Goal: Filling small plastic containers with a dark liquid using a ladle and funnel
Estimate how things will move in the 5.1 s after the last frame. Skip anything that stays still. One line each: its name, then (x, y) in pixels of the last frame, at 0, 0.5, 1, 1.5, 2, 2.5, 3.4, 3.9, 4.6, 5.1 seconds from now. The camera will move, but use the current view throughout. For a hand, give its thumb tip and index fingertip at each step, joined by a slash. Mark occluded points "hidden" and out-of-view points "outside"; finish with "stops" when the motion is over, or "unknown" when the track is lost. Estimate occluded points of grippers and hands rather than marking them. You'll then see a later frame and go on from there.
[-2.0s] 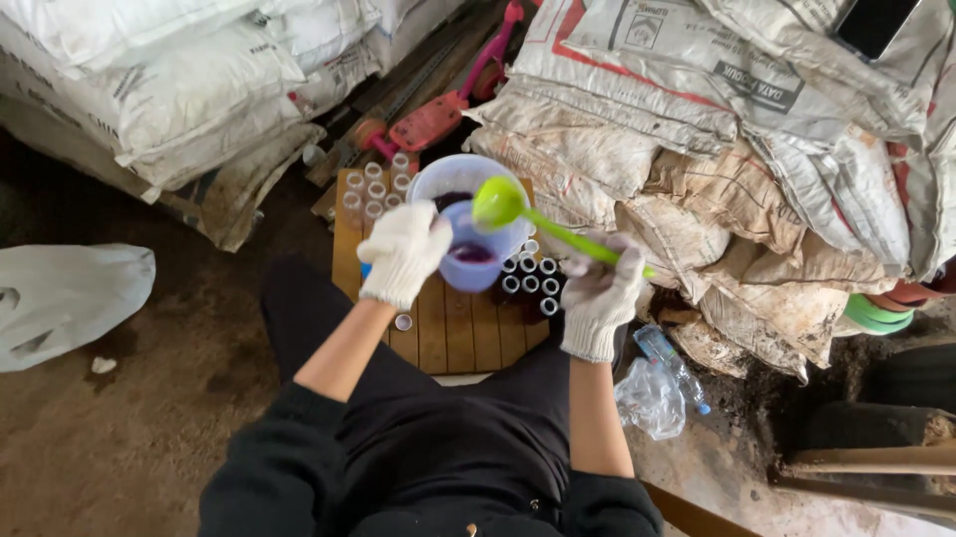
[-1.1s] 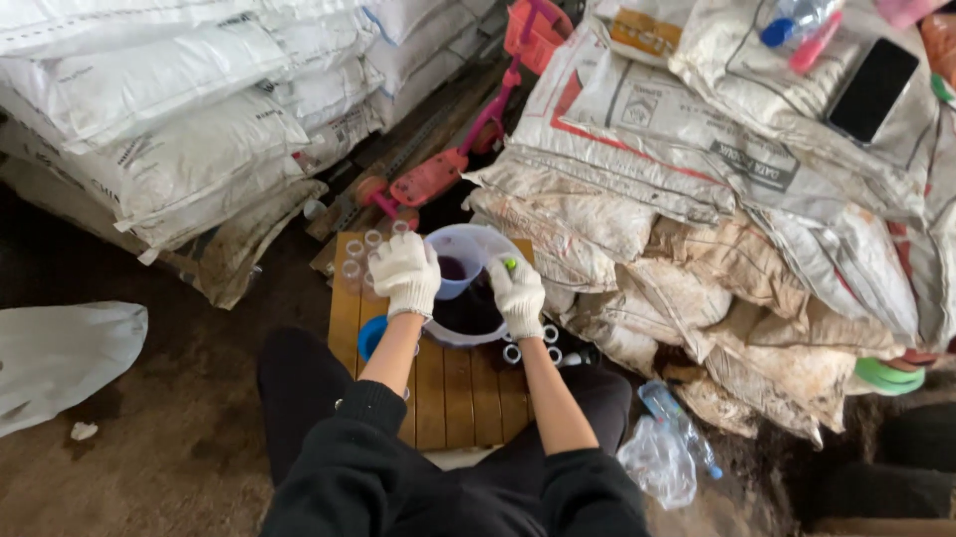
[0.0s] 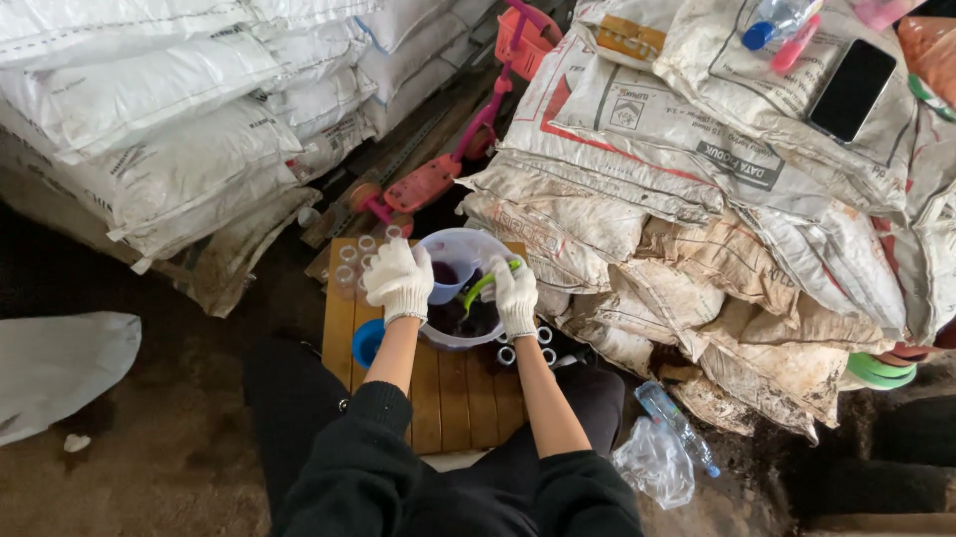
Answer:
green plastic ladle: (482, 283) (492, 276) (498, 275) (481, 286) (479, 297) (480, 303) (484, 287) (477, 300) (477, 299) (478, 310)
right hand: (495, 262)/(494, 264) (481, 271)/(480, 275) (484, 268)/(483, 268) (492, 267)/(489, 266) (490, 271)/(486, 274) (482, 276)/(483, 276) (491, 276)/(489, 272) (483, 278)/(481, 279) (492, 280)/(490, 276) (486, 283)/(483, 284)

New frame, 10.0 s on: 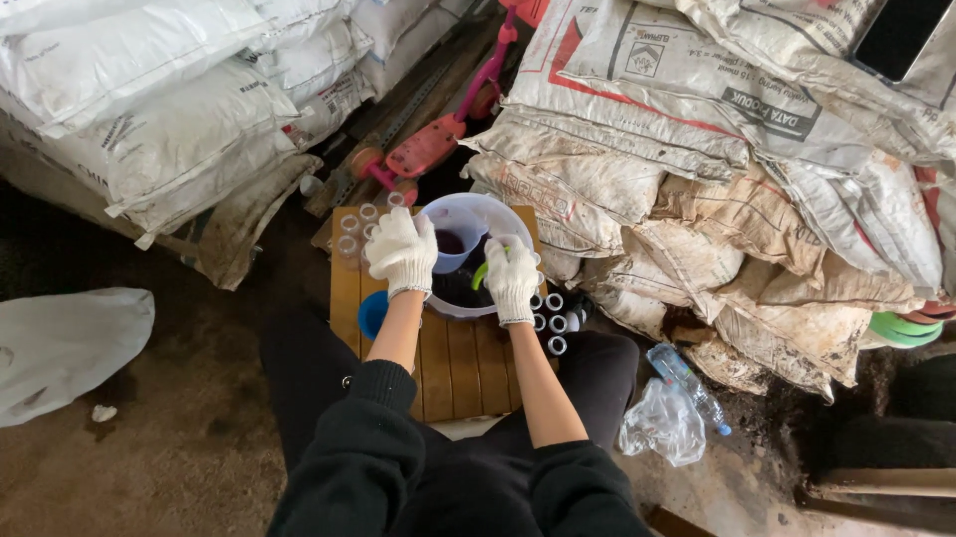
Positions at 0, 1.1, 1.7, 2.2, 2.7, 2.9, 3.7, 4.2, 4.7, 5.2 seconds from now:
green plastic ladle: (481, 273) (483, 268) (485, 257) (483, 254) (483, 264) (486, 250) (487, 252) (483, 263) (486, 251) (489, 249)

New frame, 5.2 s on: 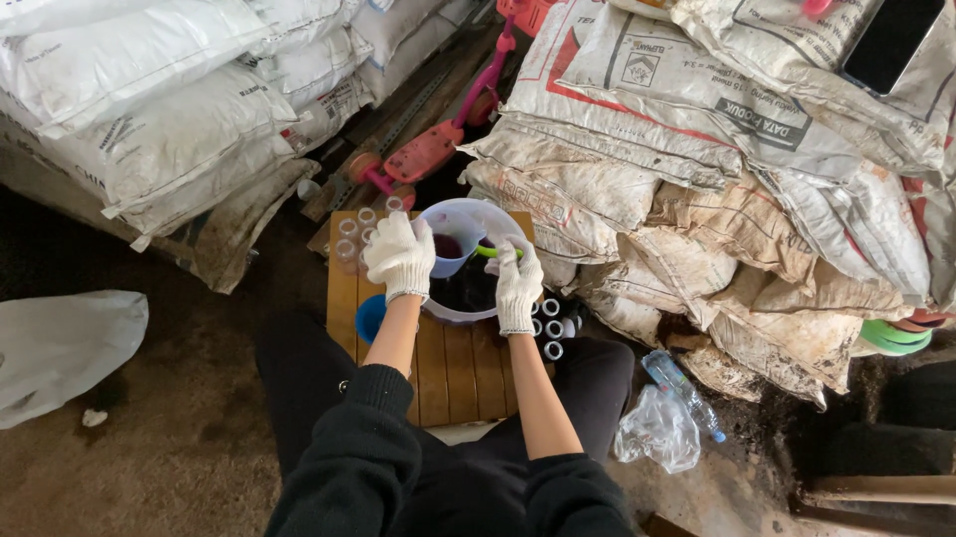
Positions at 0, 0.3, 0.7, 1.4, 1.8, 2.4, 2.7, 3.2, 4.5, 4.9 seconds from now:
green plastic ladle: (488, 252) (480, 273) (482, 262) (481, 261) (476, 274) (479, 270) (484, 255) (472, 272) (472, 257) (490, 245)
right hand: (504, 244)/(503, 238) (490, 247)/(488, 246) (493, 243)/(493, 243) (493, 242)/(494, 242) (486, 246)/(484, 248) (494, 240)/(495, 243) (508, 241)/(507, 239) (483, 246)/(484, 251) (491, 243)/(503, 234) (400, 380)/(399, 360)

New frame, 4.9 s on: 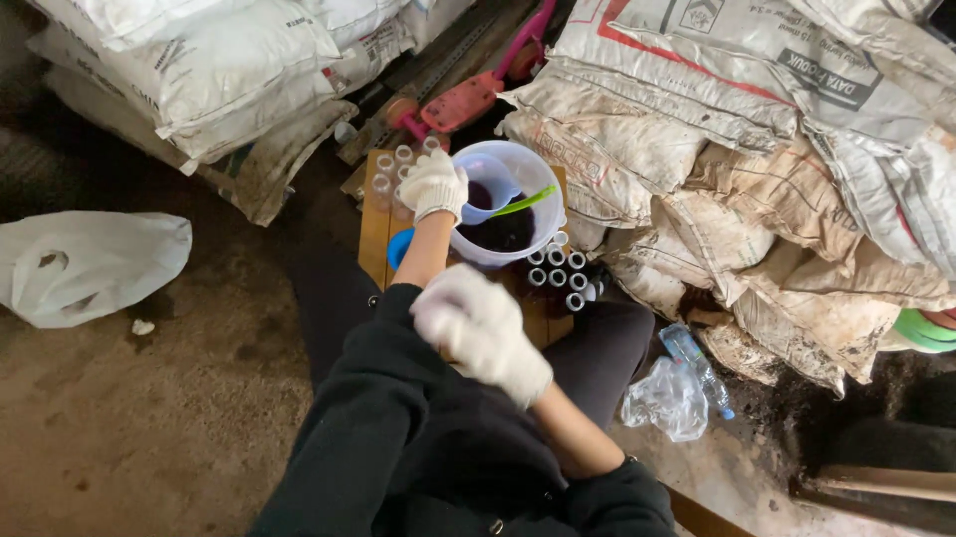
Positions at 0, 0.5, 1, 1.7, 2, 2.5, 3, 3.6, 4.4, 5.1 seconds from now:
right hand: (423, 311)/(423, 294) (437, 513)/(434, 499) (435, 371)/(423, 369) (451, 314)/(448, 297) (540, 197)/(546, 192) (532, 210)/(552, 188) (520, 182)/(524, 187) (555, 171)/(552, 179) (554, 181)/(554, 188) (561, 183)/(559, 192)

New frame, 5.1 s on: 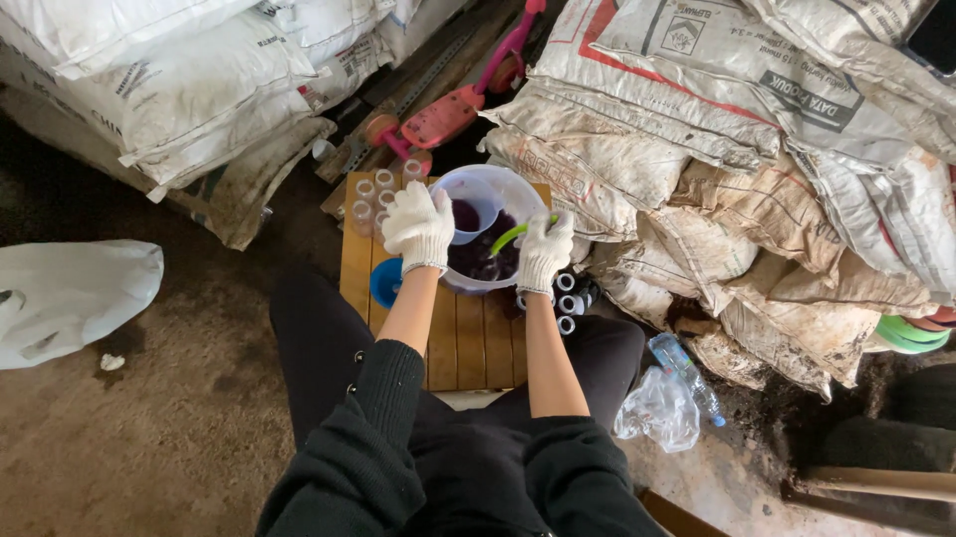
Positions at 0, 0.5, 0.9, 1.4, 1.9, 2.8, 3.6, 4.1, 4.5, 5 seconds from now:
green plastic ladle: (509, 234) (510, 240) (512, 232) (517, 227) (512, 228) (510, 240) (514, 230) (520, 244) (549, 246) (551, 222)
right hand: (545, 210)/(543, 219) (540, 213)/(541, 221) (542, 213)/(540, 223) (546, 216)/(544, 223) (549, 213)/(543, 223) (544, 220)/(542, 228) (553, 219)/(547, 226) (569, 230)/(564, 239) (614, 239)/(605, 248) (622, 233)/(626, 257)

